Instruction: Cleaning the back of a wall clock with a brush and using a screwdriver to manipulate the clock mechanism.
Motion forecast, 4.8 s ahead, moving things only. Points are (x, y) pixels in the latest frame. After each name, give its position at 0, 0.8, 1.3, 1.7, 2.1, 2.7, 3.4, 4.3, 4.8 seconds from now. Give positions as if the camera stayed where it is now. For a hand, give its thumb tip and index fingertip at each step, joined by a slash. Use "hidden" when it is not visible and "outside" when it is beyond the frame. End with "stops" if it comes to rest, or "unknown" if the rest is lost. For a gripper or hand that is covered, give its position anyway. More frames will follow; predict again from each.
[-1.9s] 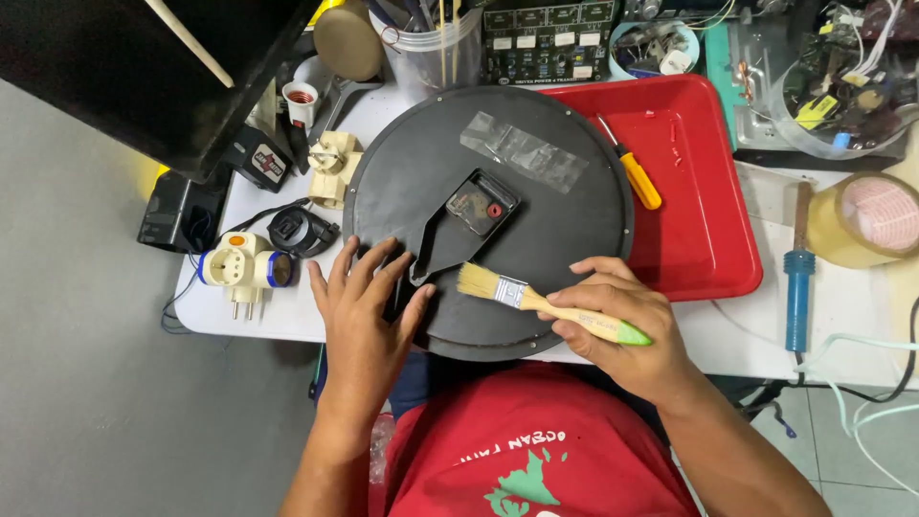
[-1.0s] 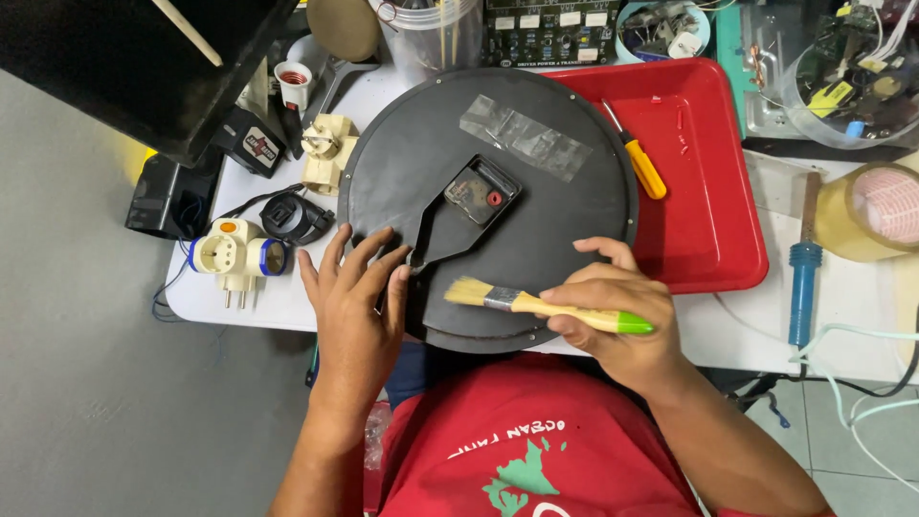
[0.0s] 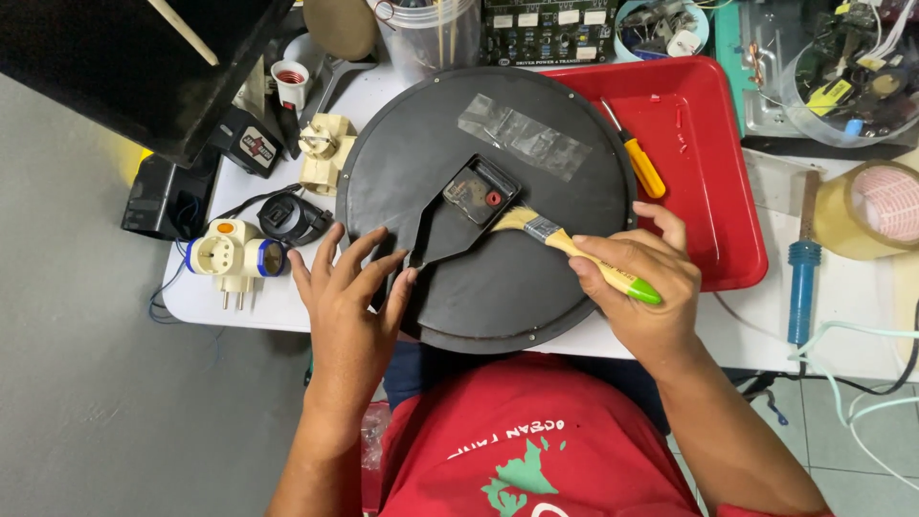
wooden paintbrush with green tip: (576, 248) (496, 302) (485, 322) (416, 368) (419, 392) (418, 349) (408, 344) (422, 375) (425, 340)
left hand: (414, 271)/(405, 257) (366, 264)/(365, 263) (364, 268)/(363, 278) (318, 264)/(336, 259) (315, 266)/(328, 265) stops
right hand: (572, 257)/(577, 242) (491, 322)/(488, 302) (476, 350)/(480, 323) (399, 409)/(409, 380) (382, 445)/(412, 405) (383, 380)/(409, 353) (379, 384)/(399, 351) (381, 430)/(414, 383) (393, 376)/(417, 342)

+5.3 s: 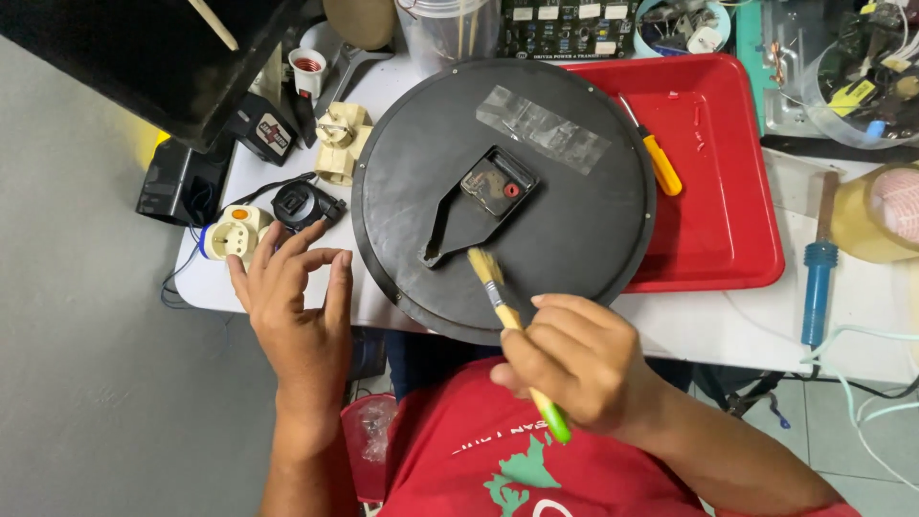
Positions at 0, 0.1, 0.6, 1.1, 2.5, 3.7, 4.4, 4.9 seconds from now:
wooden paintbrush with green tip: (517, 336) (527, 333) (557, 283) (617, 285) (547, 285) (591, 228) (583, 268) (631, 207)
left hand: (345, 255)/(340, 263) (352, 254)/(342, 263) (338, 256)/(340, 249) (333, 256)/(336, 240) (449, 264)/(421, 230) (447, 263)/(423, 239) stops
right hand: (497, 369)/(510, 343) (524, 362)/(524, 337) (556, 289)/(550, 282) (629, 306)/(614, 295) (540, 302)/(537, 292) (584, 231)/(583, 223) (591, 273)/(570, 268) (643, 203)/(623, 193)

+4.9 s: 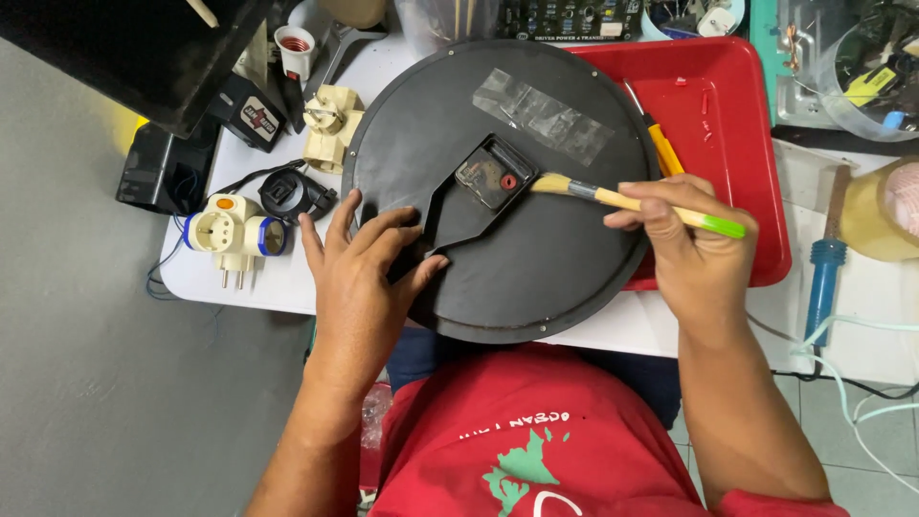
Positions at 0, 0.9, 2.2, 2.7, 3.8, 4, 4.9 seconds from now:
wooden paintbrush with green tip: (635, 204) (575, 200) (675, 108) (682, 157) (535, 267) (589, 235) (646, 72)
left hand: (443, 259)/(418, 233) (442, 262)/(419, 232) (442, 257)/(419, 233) (430, 252)/(417, 226) (405, 229)/(392, 198) (404, 227)/(392, 199) (382, 317)/(365, 266)
right hand: (648, 200)/(627, 189) (570, 183)/(562, 199) (702, 125)/(681, 97) (699, 184)/(685, 148) (536, 280)/(522, 263) (593, 236)/(581, 230) (703, 63)/(647, 54)

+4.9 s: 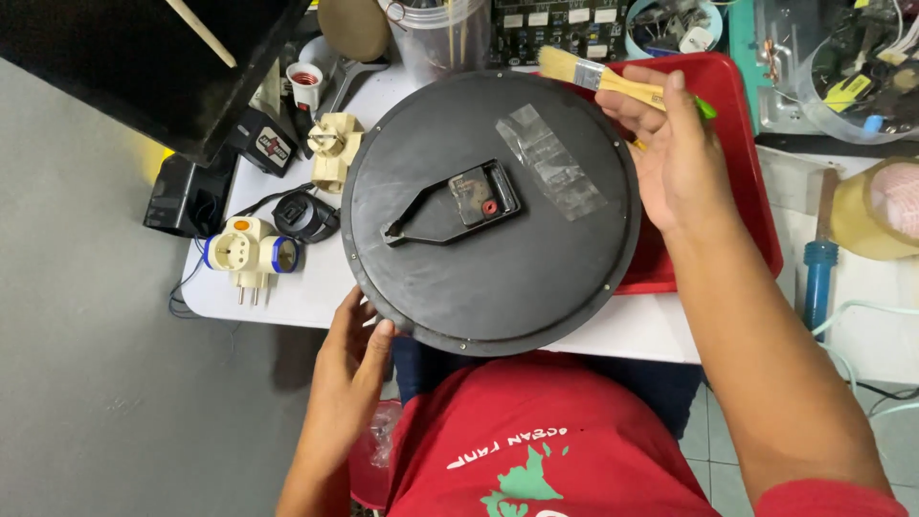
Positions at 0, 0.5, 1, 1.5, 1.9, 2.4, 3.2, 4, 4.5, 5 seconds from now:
wooden paintbrush with green tip: (626, 88) (654, 157) (675, 196) (539, 260) (474, 289) (708, 205) (570, 169) (569, 217) (579, 242) (595, 165)
left hand: (386, 323)/(370, 277) (359, 262)/(342, 232) (340, 266)/(311, 243) (391, 270)/(389, 230) (375, 277)/(376, 235) (348, 268)/(336, 233) (502, 296)/(467, 236) (491, 291)/(467, 236) stops
right hand: (676, 77)/(627, 71) (704, 181)/(664, 144) (718, 204)/(682, 191) (536, 269)/(524, 256) (462, 313)/(462, 286) (707, 211)/(721, 187) (563, 162)/(566, 169) (565, 235)/(565, 222) (577, 246)/(571, 246) (591, 155)/(578, 153)

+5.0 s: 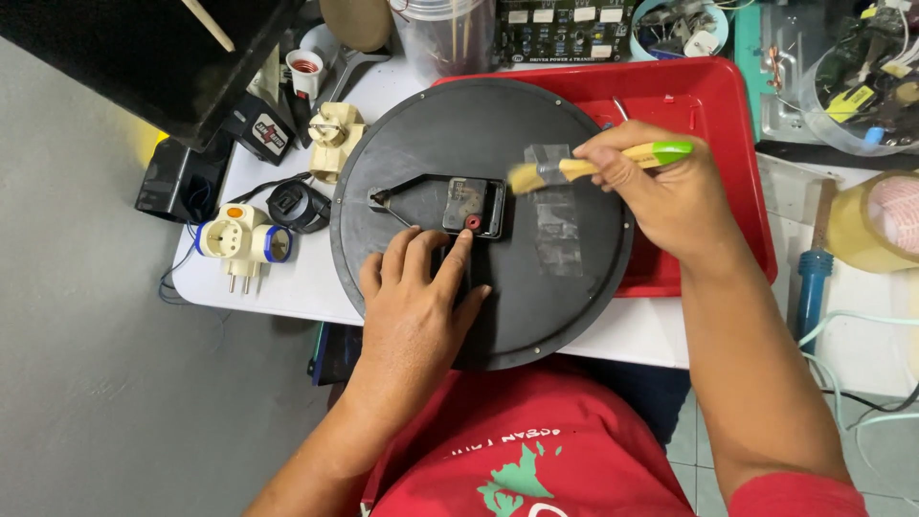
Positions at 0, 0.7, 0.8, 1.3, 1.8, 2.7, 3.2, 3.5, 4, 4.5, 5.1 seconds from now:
wooden paintbrush with green tip: (597, 165) (583, 262) (592, 268) (595, 134) (585, 84) (630, 233) (548, 308) (577, 263) (641, 149) (642, 214) (549, 266)
left hand: (482, 288)/(466, 232) (482, 289)/(466, 231) (482, 289)/(466, 231) (479, 290)/(460, 235) (369, 360)/(343, 316) (318, 250)/(321, 210) (318, 290)/(324, 254) (335, 303)/(329, 265) (321, 268)/(322, 233) (307, 235)/(320, 214) (308, 243)/(317, 218)
right hand: (594, 154)/(580, 152) (576, 273)/(565, 259) (598, 261)/(580, 265) (603, 118)/(583, 122) (602, 89)/(581, 83) (645, 263)/(631, 224) (542, 323)/(532, 306) (579, 266)/(566, 252) (680, 162)/(649, 136) (698, 223)/(647, 210) (548, 286)/(538, 259)

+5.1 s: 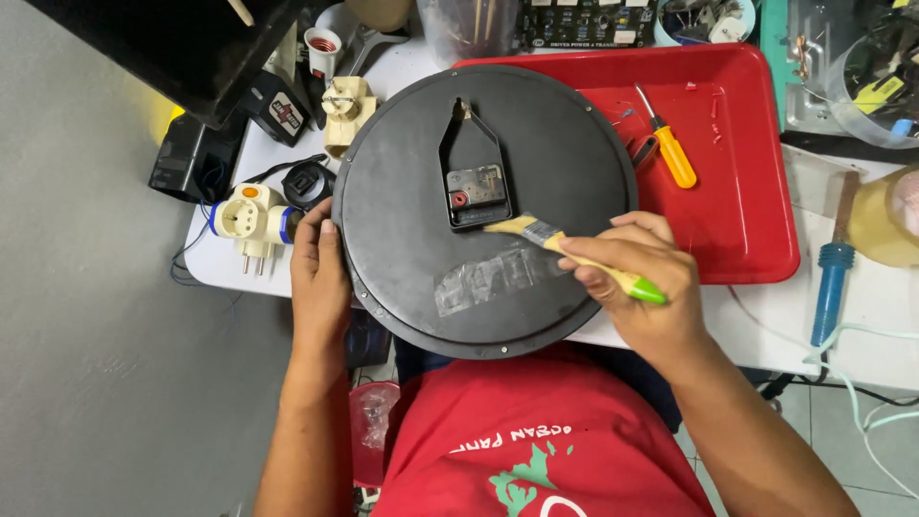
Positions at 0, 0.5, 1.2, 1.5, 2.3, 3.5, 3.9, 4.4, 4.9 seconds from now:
wooden paintbrush with green tip: (576, 251) (649, 185) (580, 109) (606, 88) (640, 177) (594, 166) (599, 161) (569, 66) (589, 50)
right hand: (576, 271)/(564, 245) (661, 166)/(636, 172) (579, 83)/(564, 103) (632, 59)/(591, 79) (648, 169)/(633, 168) (591, 153)/(575, 164) (611, 122)/(589, 151) (574, 34)/(563, 59) (596, 30)/(583, 38)

